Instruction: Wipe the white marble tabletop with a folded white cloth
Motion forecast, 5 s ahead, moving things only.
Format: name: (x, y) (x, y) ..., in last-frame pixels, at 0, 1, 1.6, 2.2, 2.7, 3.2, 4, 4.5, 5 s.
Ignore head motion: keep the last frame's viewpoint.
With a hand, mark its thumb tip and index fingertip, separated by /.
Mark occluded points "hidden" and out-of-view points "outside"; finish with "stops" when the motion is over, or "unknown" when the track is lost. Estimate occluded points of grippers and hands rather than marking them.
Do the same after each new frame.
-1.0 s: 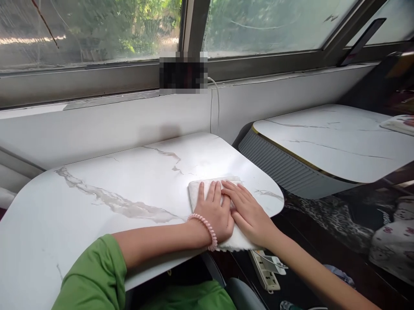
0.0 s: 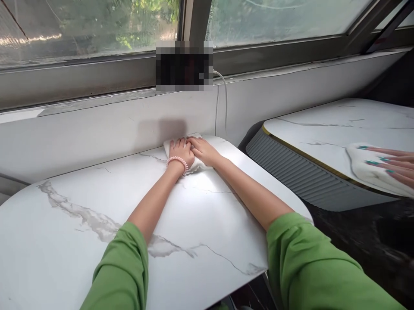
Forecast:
folded white cloth: (186, 155) (264, 201) (211, 149) (217, 161) (257, 227) (215, 184) (179, 161) (196, 244) (177, 237)
left hand: (189, 149)/(189, 141) (278, 198)/(263, 176) (215, 143)/(213, 135) (222, 156)/(217, 146) (274, 228)/(259, 198) (221, 179)/(218, 163) (183, 156)/(182, 147) (208, 242)/(202, 212) (181, 230)/(181, 208)
right hand: (192, 148)/(184, 144) (269, 189)/(249, 175) (214, 141)/(206, 139) (224, 155)/(211, 148) (272, 221)/(252, 199) (222, 176)/(210, 165) (186, 155)/(176, 150) (206, 237)/(190, 212) (178, 229)/(167, 204)

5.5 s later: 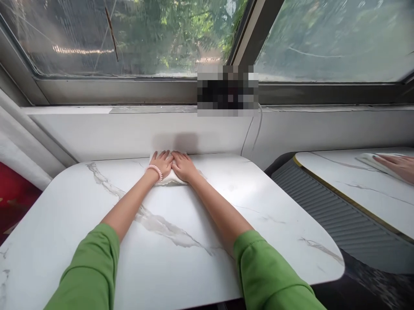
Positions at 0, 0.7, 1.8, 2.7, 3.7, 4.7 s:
folded white cloth: (171, 170) (162, 221) (126, 176) (82, 279) (92, 181) (29, 292)
left hand: (170, 162)/(173, 156) (163, 211)/(167, 197) (123, 170)/(132, 164) (79, 262)/(96, 236) (93, 175)/(100, 165) (27, 280)/(47, 246)
right hand: (172, 163)/(169, 154) (165, 212)/(163, 193) (127, 172)/(125, 162) (75, 280)/(78, 235) (90, 177)/(94, 163) (8, 304)/(28, 259)

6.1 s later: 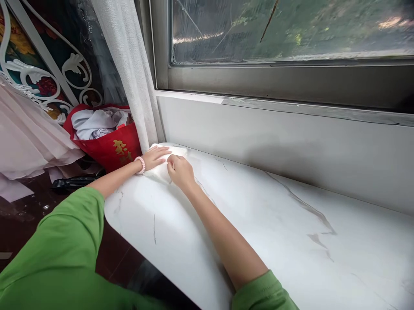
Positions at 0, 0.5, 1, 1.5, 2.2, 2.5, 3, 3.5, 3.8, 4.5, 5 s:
folded white cloth: (165, 163) (177, 170) (171, 208) (183, 215) (221, 177) (248, 234) (284, 296) (299, 196) (295, 192) outside outside
left hand: (166, 159)/(170, 153) (177, 163)/(182, 155) (171, 202)/(175, 186) (183, 210)/(189, 192) (223, 174)/(228, 165) (262, 240)/(267, 216) (288, 292)/(304, 273) (296, 189)/(307, 180) (303, 191)/(310, 181) outside outside
right hand: (171, 164)/(166, 164) (183, 160)/(178, 155) (176, 194)/(170, 182) (185, 202)/(178, 186) (227, 169)/(220, 163) (262, 228)/(253, 209) (298, 283)/(281, 257) (280, 208)/(263, 186) (328, 202)/(314, 188) outside outside

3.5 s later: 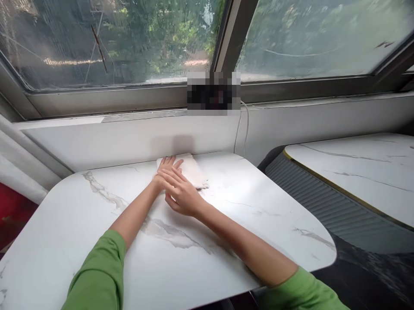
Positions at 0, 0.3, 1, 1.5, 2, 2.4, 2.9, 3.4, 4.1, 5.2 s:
folded white cloth: (182, 172) (179, 172) (249, 261) (228, 195) (219, 168) (254, 205) (310, 256) (253, 192) (225, 162) (243, 236)
left hand: (179, 170)/(181, 161) (181, 168)/(183, 161) (269, 274)/(260, 232) (231, 195)/(231, 178) (227, 164)/(224, 156) (267, 204)/(254, 184) (327, 255)/(297, 220) (256, 184)/(249, 171) (228, 155)/(226, 148) (250, 229)/(245, 207)
right hand: (170, 189)/(156, 181) (189, 170)/(183, 165) (256, 248)/(252, 245) (232, 192)/(229, 184) (230, 165)/(225, 160) (261, 187)/(263, 200) (307, 235)/(301, 233) (255, 181)/(246, 170) (231, 155)/(224, 146) (252, 230)/(246, 204)

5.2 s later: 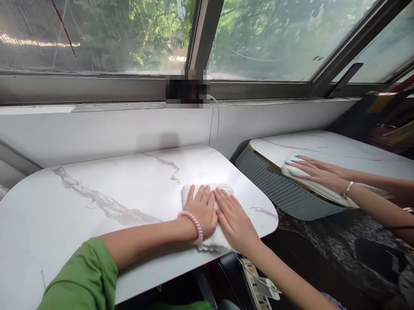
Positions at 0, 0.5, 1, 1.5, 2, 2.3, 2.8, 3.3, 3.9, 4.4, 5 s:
folded white cloth: (210, 217) (177, 169) (171, 164) (174, 219) (163, 225) (143, 180) (137, 168) (132, 218) (111, 225) (110, 174) (91, 225)
left hand: (216, 210)/(213, 192) (178, 161)/(179, 155) (171, 157)/(173, 152) (178, 212)/(178, 193) (169, 215)/(168, 196) (143, 174)/(145, 165) (134, 162)/(136, 155) (131, 211)/(131, 195) (107, 218)/(108, 198) (103, 167)/(108, 159) (84, 219)/(88, 201)
right hand: (217, 210)/(212, 189) (181, 163)/(177, 154) (175, 159)/(172, 151) (179, 216)/(175, 194) (170, 220)/(165, 198) (146, 177)/(145, 165) (139, 164)/(136, 155) (133, 214)/(130, 195) (110, 219)/(103, 197) (108, 168)/(108, 159) (94, 215)/(88, 200)

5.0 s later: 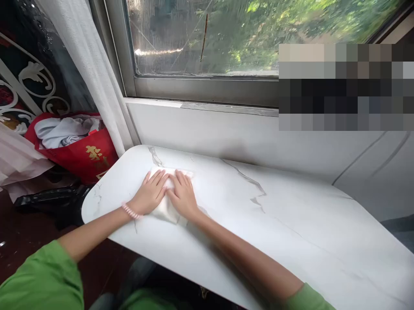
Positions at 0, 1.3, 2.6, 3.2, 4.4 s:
folded white cloth: (166, 195) (154, 157) (115, 198) (146, 158) (159, 227)
left hand: (165, 188)/(169, 176) (154, 147)/(157, 145) (111, 188)/(116, 176) (150, 151)/(153, 146) (161, 218)/(168, 197)
right hand: (171, 189)/(168, 176) (153, 155)/(157, 146) (109, 195)/(114, 178) (149, 154)/(153, 147) (164, 225)/(159, 204)

